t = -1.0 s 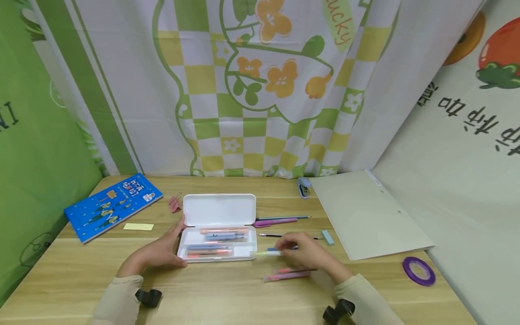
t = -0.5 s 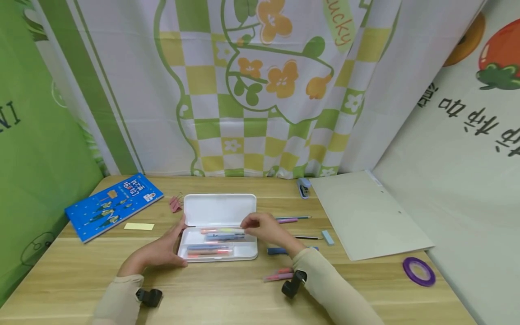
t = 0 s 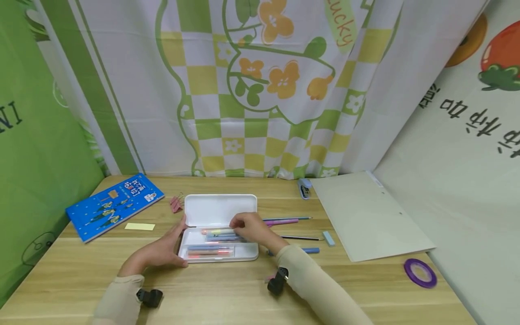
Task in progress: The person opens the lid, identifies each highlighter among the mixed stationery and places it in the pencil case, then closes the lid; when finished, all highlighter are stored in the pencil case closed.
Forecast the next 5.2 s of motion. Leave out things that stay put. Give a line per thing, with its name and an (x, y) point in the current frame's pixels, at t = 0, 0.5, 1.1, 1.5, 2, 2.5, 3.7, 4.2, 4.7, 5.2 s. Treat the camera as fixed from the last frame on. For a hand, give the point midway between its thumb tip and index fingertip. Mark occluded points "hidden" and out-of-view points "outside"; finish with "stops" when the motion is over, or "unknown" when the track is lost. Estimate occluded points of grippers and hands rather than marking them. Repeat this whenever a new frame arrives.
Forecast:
orange highlighter: (293, 270) (293, 270) (293, 270) (293, 270) (296, 270) (293, 263) (224, 239) stops
right hand: (237, 228) (242, 224) (273, 233) (293, 258) (301, 265) (298, 258) (230, 234) (233, 233) (258, 233) (287, 261)

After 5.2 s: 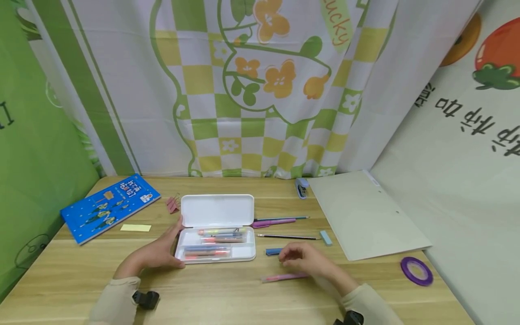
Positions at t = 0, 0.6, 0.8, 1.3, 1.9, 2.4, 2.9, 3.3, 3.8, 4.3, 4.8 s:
white hinged pencil case: (216, 229) (216, 229) (216, 229) (216, 229) (216, 229) (216, 229) (216, 229) (216, 229) (216, 228) (214, 241) (215, 243)
pink highlighter: (285, 277) (284, 277) (283, 275) (251, 244) (222, 232) (222, 234) (224, 234) (224, 234) (224, 234) hidden hidden
right hand: (284, 261) (288, 275) (286, 272) (258, 242) (232, 228) (230, 229) (241, 216) (260, 203) (257, 202) (252, 225) (248, 237)

